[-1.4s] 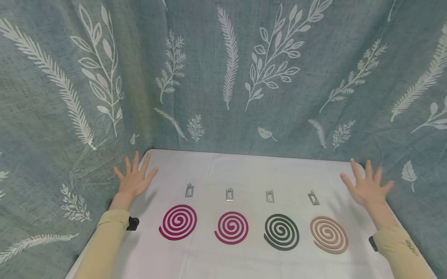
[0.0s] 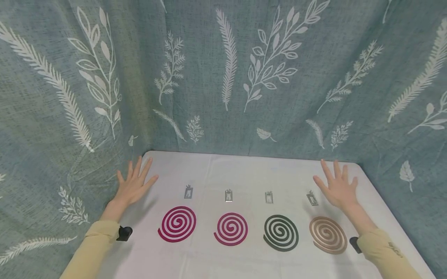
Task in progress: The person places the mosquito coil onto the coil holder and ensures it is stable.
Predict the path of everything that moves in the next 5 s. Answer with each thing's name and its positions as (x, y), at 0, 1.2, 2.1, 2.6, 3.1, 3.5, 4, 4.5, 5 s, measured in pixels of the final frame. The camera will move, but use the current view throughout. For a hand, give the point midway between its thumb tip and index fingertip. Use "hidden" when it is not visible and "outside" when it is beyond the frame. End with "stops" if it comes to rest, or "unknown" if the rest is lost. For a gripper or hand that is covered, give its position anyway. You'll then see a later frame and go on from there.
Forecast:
right hand: (307, 167) (272, 171) (239, 184) (227, 192) (213, 193) (207, 196) (198, 202) (191, 214) (188, 216)

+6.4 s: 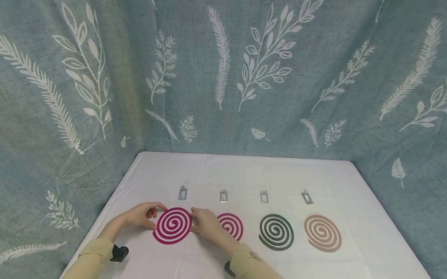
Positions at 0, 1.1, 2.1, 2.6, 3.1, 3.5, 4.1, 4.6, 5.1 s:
magenta mosquito coil: (173, 226) (174, 225) (173, 224) (172, 218) (175, 209) (177, 203) (180, 196) (182, 190) (184, 185)
left hand: (158, 217) (159, 215) (157, 214) (155, 210) (156, 203) (157, 198) (158, 192) (160, 187) (162, 182)
right hand: (182, 219) (183, 219) (183, 218) (182, 213) (186, 203) (188, 199) (189, 194) (190, 191) (192, 188)

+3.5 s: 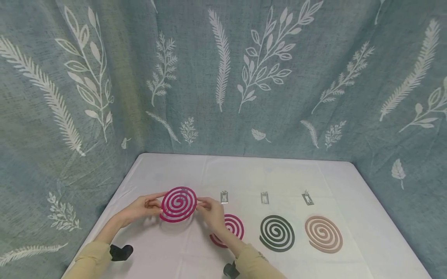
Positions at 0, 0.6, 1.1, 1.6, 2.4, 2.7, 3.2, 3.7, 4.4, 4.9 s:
magenta mosquito coil: (178, 204) (180, 197) (182, 191) (184, 186) (185, 185) (185, 185) (184, 184) (184, 186) stops
left hand: (158, 199) (159, 193) (161, 188) (163, 184) (164, 183) (163, 183) (164, 182) (164, 183) stops
right hand: (189, 200) (189, 195) (190, 192) (192, 189) (194, 189) (193, 189) (192, 192) stops

